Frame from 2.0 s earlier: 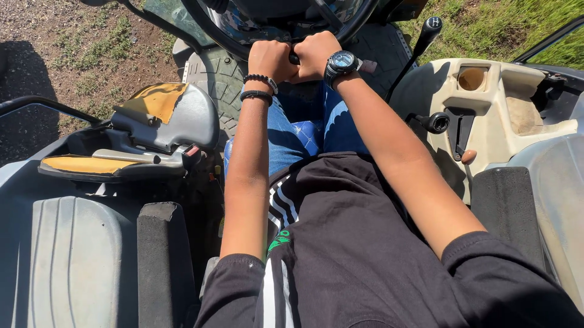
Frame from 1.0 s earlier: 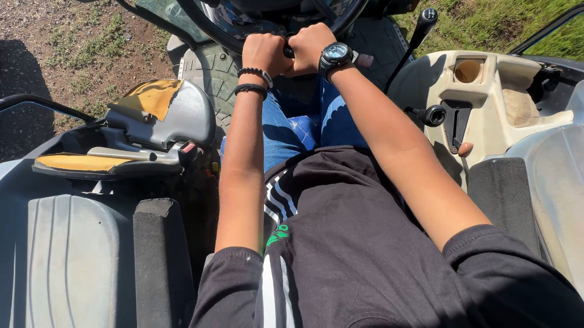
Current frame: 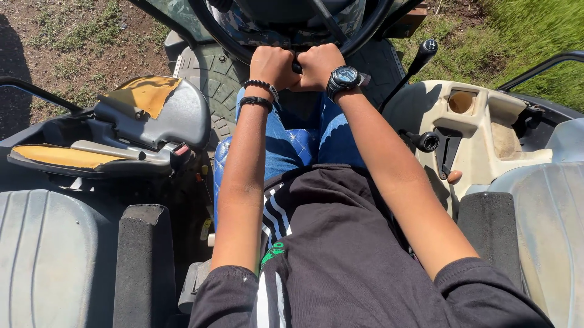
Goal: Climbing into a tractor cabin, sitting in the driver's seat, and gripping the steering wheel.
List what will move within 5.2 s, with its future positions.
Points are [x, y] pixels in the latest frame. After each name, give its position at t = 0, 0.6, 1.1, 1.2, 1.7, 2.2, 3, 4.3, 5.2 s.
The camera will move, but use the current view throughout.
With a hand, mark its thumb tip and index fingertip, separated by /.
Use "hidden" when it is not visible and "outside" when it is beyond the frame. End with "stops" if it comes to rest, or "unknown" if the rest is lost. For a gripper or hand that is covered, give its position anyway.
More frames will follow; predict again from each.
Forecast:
black steering wheel: [290, 9] outside outside outside outside outside stops

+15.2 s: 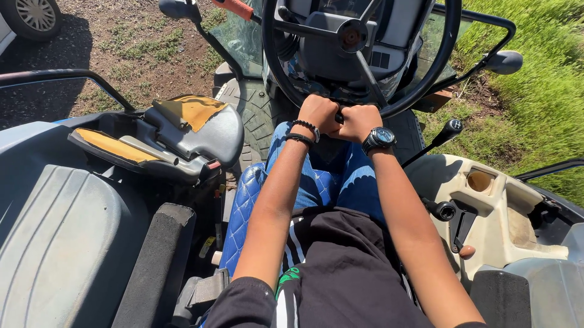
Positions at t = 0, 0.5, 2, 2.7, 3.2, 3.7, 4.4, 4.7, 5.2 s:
left hand: [337, 122]/[325, 118] [336, 122]/[325, 117] [345, 122]/[332, 118] [355, 122]/[343, 121] [338, 120]/[327, 116] [337, 120]/[321, 116] stops
right hand: [326, 132]/[352, 123] [328, 132]/[351, 121] [334, 135]/[357, 122] [348, 137]/[366, 121] [328, 127]/[352, 120] [340, 119]/[347, 119] [324, 129]/[348, 121] stops

